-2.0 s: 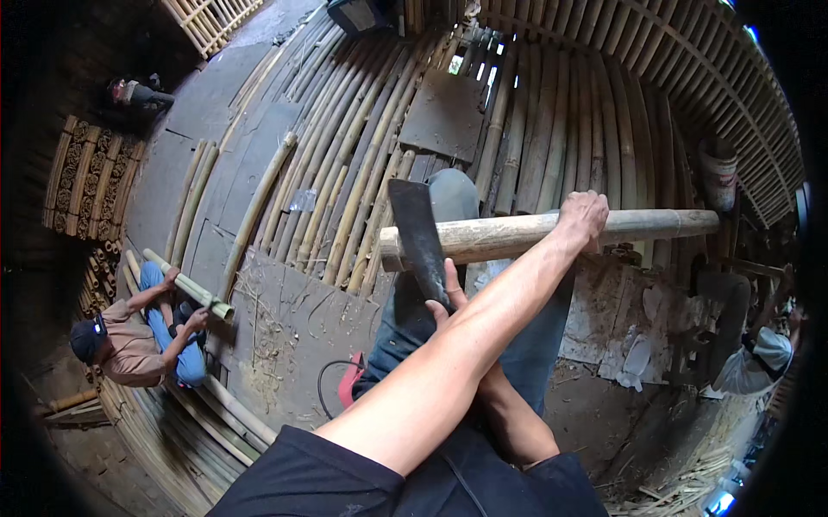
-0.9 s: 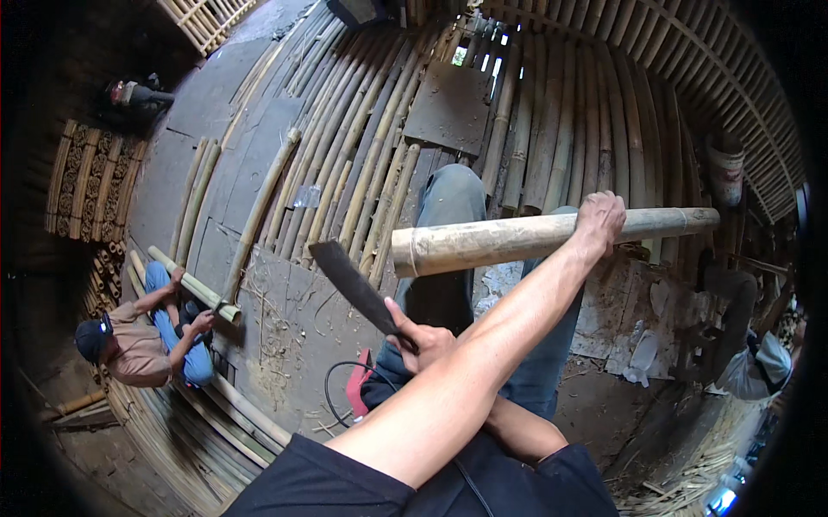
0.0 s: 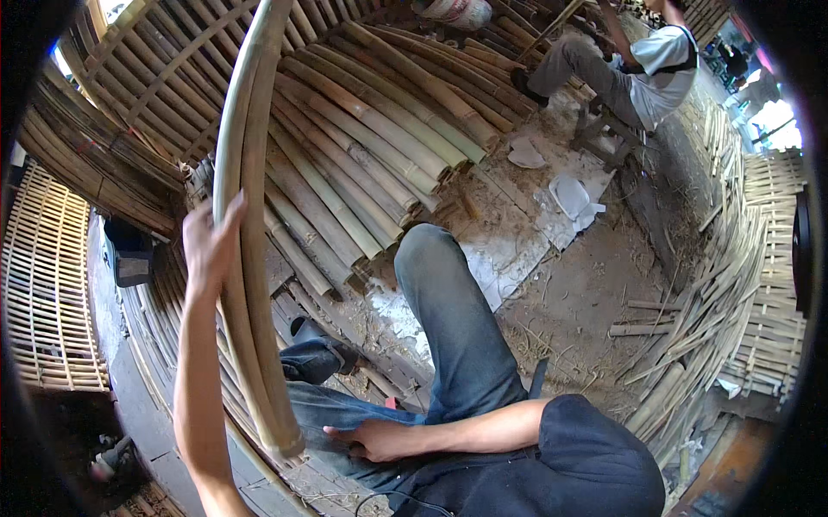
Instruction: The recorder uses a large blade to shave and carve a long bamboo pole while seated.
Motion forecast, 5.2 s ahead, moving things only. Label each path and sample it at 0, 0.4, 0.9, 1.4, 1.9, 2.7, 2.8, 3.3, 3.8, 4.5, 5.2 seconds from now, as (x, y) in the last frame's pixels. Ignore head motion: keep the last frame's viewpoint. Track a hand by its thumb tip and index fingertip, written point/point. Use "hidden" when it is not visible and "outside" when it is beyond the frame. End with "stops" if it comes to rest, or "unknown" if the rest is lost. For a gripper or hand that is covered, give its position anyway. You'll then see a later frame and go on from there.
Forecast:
bamboo pole with a node near its end: (243, 194) (356, 148) (356, 148) (356, 148) (356, 148) hidden hidden hidden hidden hidden hidden
long bamboo pole with a knotted node: (308, 207) (308, 207) (308, 207) (284, 173) (249, 187) (184, 425) (227, 469) (368, 387) (355, 388) (297, 410) (307, 391)
dark broad-bladed machete: (339, 443) (319, 440) (345, 453) (353, 466) (324, 448) (431, 327) (438, 313) (477, 303) (442, 297) (390, 324) (323, 395)
left hand: (241, 198)/(236, 205) (282, 102)/(300, 108) (333, 259)/(325, 270) (336, 260)/(328, 268) (243, 263)/(251, 269) (279, 487)/(249, 447) (299, 503)/(272, 460) (269, 516)/(250, 481) (289, 484)/(260, 453) (300, 473)/(268, 447) (299, 470)/(267, 441)
right hand: (347, 449)/(318, 427) (347, 456)/(321, 427) (351, 456)/(321, 426) (351, 464)/(324, 440) (343, 459)/(321, 433) (435, 368)/(433, 309) (440, 350)/(439, 292) (469, 321)/(486, 271) (442, 322)/(453, 268) (398, 349)/(403, 331) (359, 416)/(324, 404)

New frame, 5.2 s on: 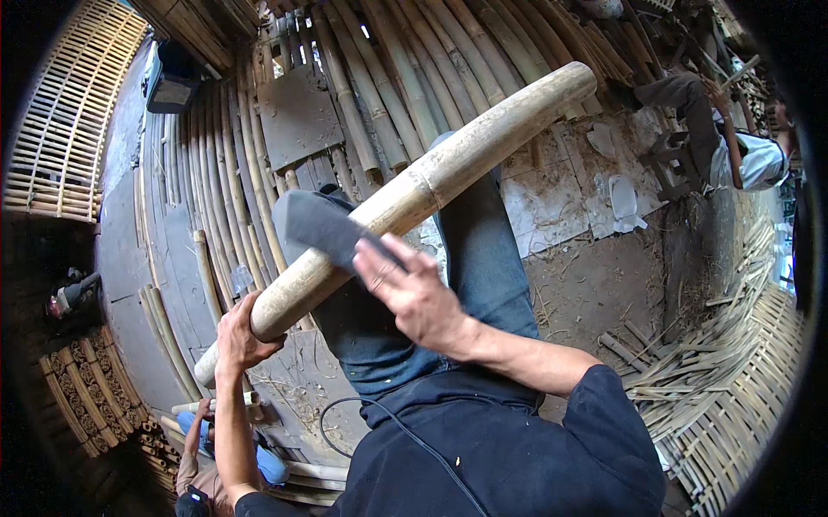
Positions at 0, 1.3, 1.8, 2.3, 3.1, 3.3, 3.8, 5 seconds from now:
long bamboo pole with a knotted node: (392, 212) (397, 192) (390, 188) (391, 196) (382, 191) (387, 195) (390, 186) (389, 186)
dark broad-bladed machete: (362, 249) (359, 244) (421, 162) (466, 138) (466, 138) (356, 226) (370, 215) (420, 151)
left hand: (279, 338)/(258, 293) (272, 336)/(266, 289) (265, 333)/(258, 287) (271, 338)/(258, 289) (265, 333)/(258, 283) (263, 333)/(259, 282) (268, 317)/(259, 261) (262, 317)/(262, 266)
right hand: (391, 288)/(360, 260) (386, 279)/(356, 253) (440, 224)/(416, 184) (469, 208)/(451, 156) (461, 211)/(437, 163) (403, 260)/(371, 227) (403, 263)/(373, 228) (447, 229)/(423, 185)

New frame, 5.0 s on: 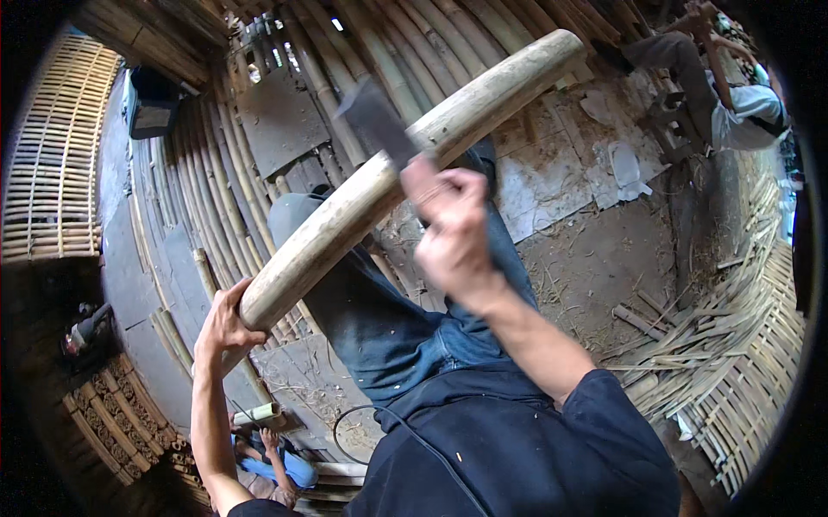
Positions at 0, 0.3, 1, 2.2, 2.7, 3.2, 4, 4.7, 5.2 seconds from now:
long bamboo pole with a knotted node: (378, 185) (378, 186) (376, 179) (384, 185) (383, 174) (383, 181) (376, 166) (372, 170) (368, 163)
dark broad-bladed machete: (400, 147) (348, 231) (392, 166) (339, 245) (366, 181) (451, 120) (372, 171) (348, 221) (355, 213)
left hand: (265, 335)/(259, 282) (263, 330)/(260, 280) (260, 328)/(256, 282) (265, 316)/(248, 265) (265, 313)/(249, 262) (263, 312)/(243, 267) (257, 316)/(245, 265) (247, 309)/(244, 263) (256, 286)/(232, 236)
right hand: (439, 226)/(407, 183) (402, 267)/(353, 234) (438, 235)/(409, 201) (395, 277)/(352, 249) (428, 246)/(387, 204) (472, 202)/(447, 152) (427, 228)/(391, 196) (399, 246)/(359, 220) (399, 261)/(362, 229)

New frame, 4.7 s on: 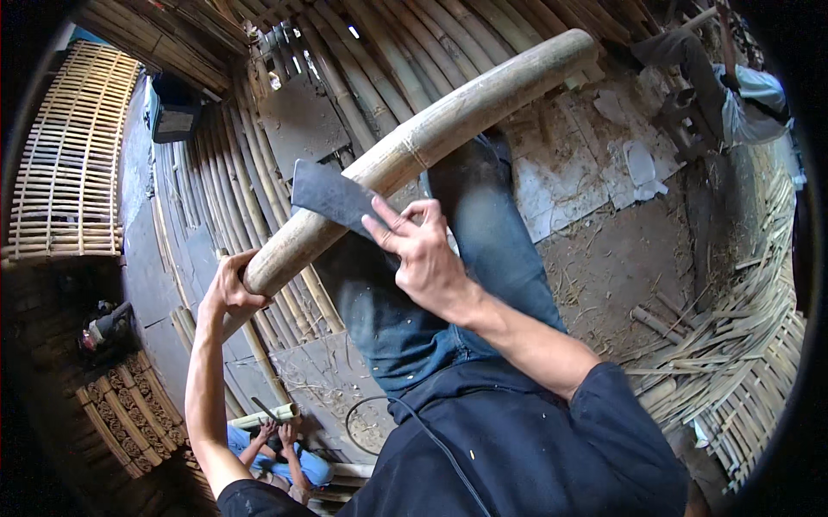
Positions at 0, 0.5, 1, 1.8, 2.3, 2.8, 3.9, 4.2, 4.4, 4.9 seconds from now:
long bamboo pole with a knotted node: (387, 167) (383, 160) (401, 215) (403, 182) (386, 189) (374, 178) (379, 167) (377, 163) (381, 164) (381, 155)
dark broad-bladed machete: (362, 212) (368, 204) (351, 233) (378, 173) (356, 216) (349, 213) (389, 169) (401, 168) (407, 165) (413, 221)
left hand: (265, 301)/(264, 257) (274, 279)/(252, 230) (289, 325)/(278, 279) (277, 324)/(277, 284) (262, 316)/(268, 287) (248, 312)/(259, 287) (271, 311)/(257, 261) (275, 308)/(258, 258) (275, 306)/(260, 257) (286, 302)/(273, 256)
right hand: (412, 236)/(372, 211) (412, 251)/(375, 219) (398, 265)/(353, 247) (428, 227)/(390, 195) (407, 246)/(364, 223) (408, 247)/(362, 223) (398, 217)/(377, 174) (371, 188)/(358, 147) (391, 192)/(366, 160) (387, 223)/(361, 185)

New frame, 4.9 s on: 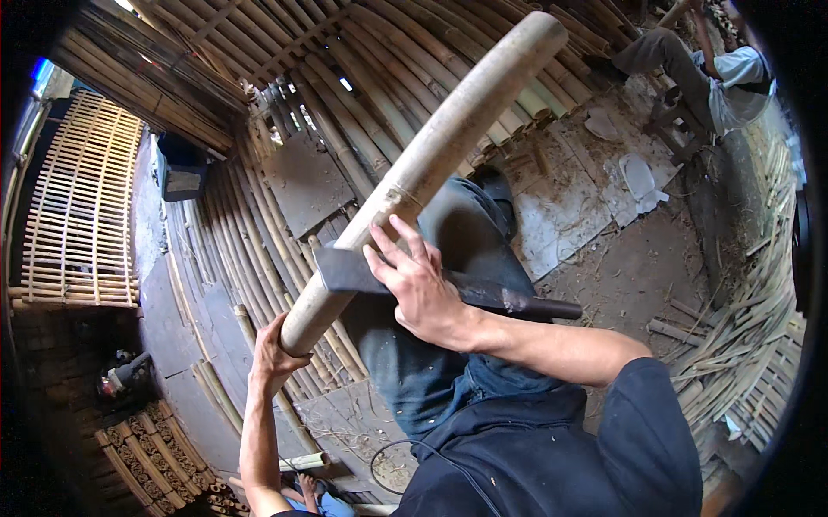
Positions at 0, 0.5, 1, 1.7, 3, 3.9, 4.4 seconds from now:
long bamboo pole with a knotted node: (387, 215) (377, 209) (394, 204) (373, 227) (398, 245) (408, 232) (402, 232)
dark broad-bladed machete: (420, 282) (605, 206) (447, 224) (401, 242) (383, 251) (392, 222) (438, 180)
left hand: (309, 359)/(294, 317) (316, 366)/(297, 327) (314, 363)/(296, 319) (306, 372)/(287, 325) (294, 361)/(274, 323) stops
right hand: (397, 286)/(370, 253) (577, 253)/(543, 160) (418, 240)/(449, 209) (397, 259)/(392, 203) (385, 266)/(361, 242) (405, 244)/(375, 220) (437, 228)/(408, 195)

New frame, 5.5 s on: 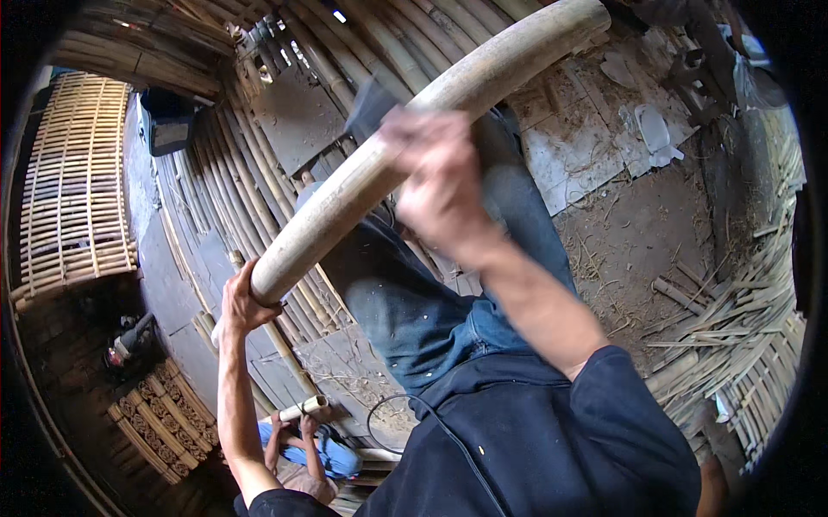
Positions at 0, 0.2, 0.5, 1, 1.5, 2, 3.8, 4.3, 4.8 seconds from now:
long bamboo pole with a knotted node: (380, 158) (386, 151) (387, 150) (386, 152) (394, 157) (388, 165) (384, 174) (394, 174) (391, 175)
dark broad-bladed machete: (396, 134) (381, 147) (410, 130) (442, 102) (411, 123) (365, 186) (371, 189) (467, 104) (416, 131)
right hand: (401, 167)/(380, 147) (409, 182)/(375, 148) (412, 165)/(378, 138) (444, 147)/(416, 112) (432, 159)/(403, 129) (385, 196)/(354, 180) (380, 201)/(348, 180) (444, 131)/(424, 90) (436, 165)/(394, 111)

